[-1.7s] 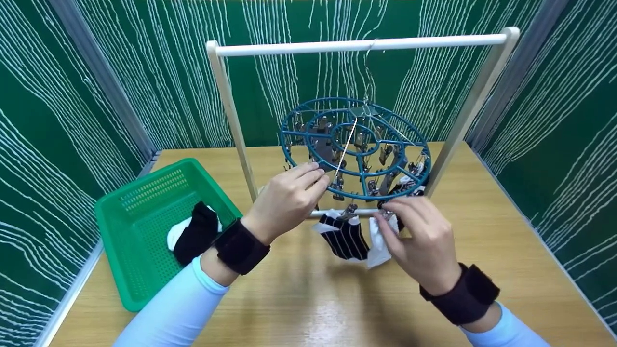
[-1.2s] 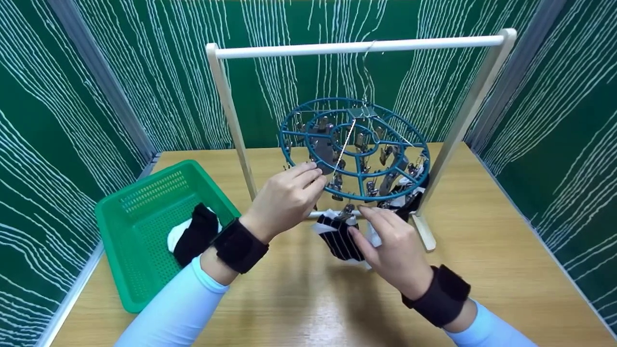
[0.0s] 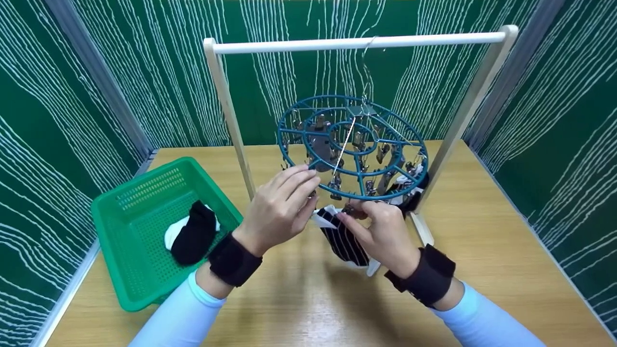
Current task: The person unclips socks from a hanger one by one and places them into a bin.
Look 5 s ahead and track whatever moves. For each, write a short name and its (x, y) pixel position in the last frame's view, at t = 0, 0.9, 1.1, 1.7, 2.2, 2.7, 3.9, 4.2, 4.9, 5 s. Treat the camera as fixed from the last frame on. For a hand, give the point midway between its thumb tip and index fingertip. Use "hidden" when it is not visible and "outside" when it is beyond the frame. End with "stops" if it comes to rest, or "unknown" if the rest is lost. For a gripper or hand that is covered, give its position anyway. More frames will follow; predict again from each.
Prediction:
black sock with white stripes: (342, 237) (342, 237) (342, 237) (344, 235) (342, 237) (330, 232) (283, 209) (261, 193) (201, 172) (196, 171)
left hand: (331, 186) (333, 230) (341, 230) (356, 232) (352, 228) (341, 228) (291, 214) (271, 199) (210, 176) (205, 176)

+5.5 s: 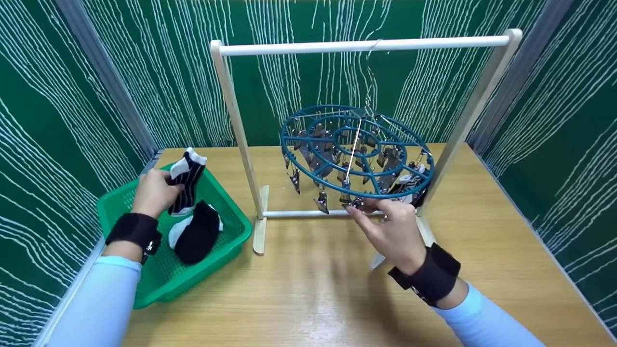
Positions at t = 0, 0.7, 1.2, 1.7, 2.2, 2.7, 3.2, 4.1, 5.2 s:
black sock with white stripes: (187, 179) (195, 209) (205, 219) (203, 220) (187, 229) stops
left hand: (194, 185) (195, 207) (203, 227) (199, 229) (218, 190) (241, 161) (292, 163) (345, 182) (333, 176)

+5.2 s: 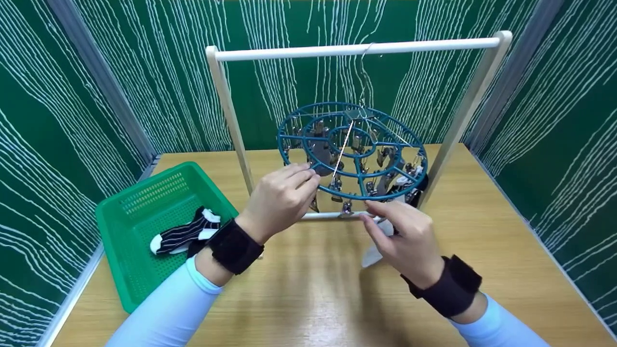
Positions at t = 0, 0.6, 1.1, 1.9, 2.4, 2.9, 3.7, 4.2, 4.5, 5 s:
left hand: (329, 179) (323, 175) (316, 172) (324, 175) (339, 186) (334, 183) stops
right hand: (375, 207) (414, 184) (405, 191) (390, 197) (383, 197) (383, 200) (364, 220) (357, 211) stops

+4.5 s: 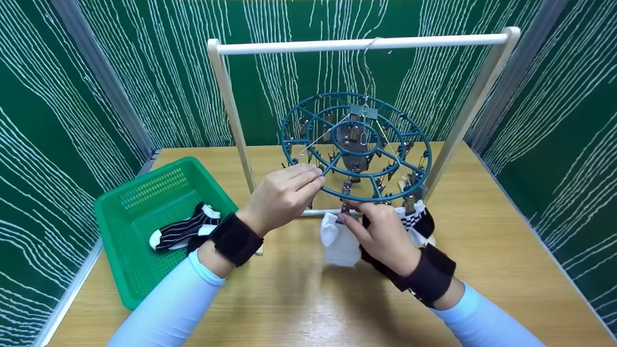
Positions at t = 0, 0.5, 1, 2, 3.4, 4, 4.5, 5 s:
white sock: (339, 240) (339, 240) (339, 240) (341, 236) (316, 236) (289, 216) (254, 205) (216, 186)
left hand: (333, 179) (331, 183) (337, 221) (354, 232) (327, 233) (300, 214) (264, 196) (225, 178)

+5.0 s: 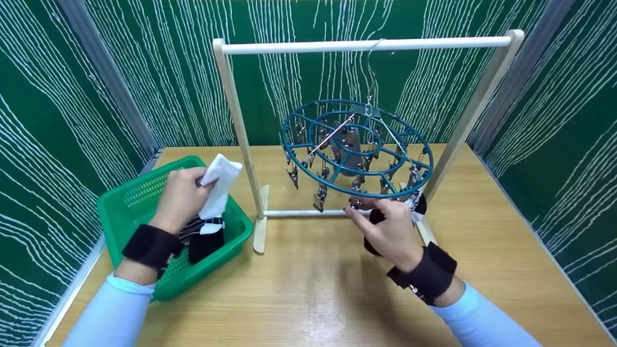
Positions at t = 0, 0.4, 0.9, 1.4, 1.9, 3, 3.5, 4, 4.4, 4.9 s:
white sock: (218, 185) (198, 175) (187, 180) (195, 195) (210, 212) (185, 222) stops
left hand: (227, 178) (207, 168) (191, 176) (192, 195) (212, 214) (226, 164) (259, 156) (315, 166) (345, 178) (344, 177)

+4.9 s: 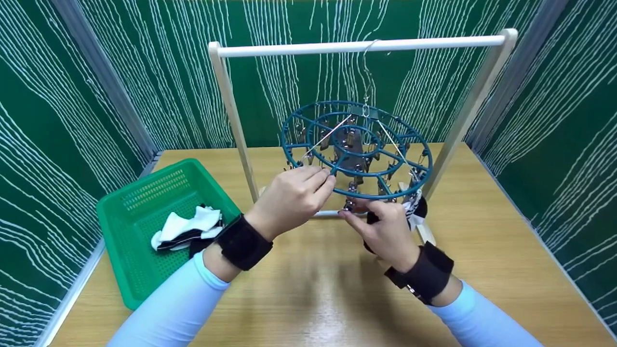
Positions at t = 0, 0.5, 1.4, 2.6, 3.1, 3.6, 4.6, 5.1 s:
left hand: (343, 177) (339, 174) (336, 173) (315, 160) (309, 156) (321, 170) stops
right hand: (357, 206) (360, 211) (414, 181) (404, 190) (393, 196) (393, 195) (373, 215) (359, 212)

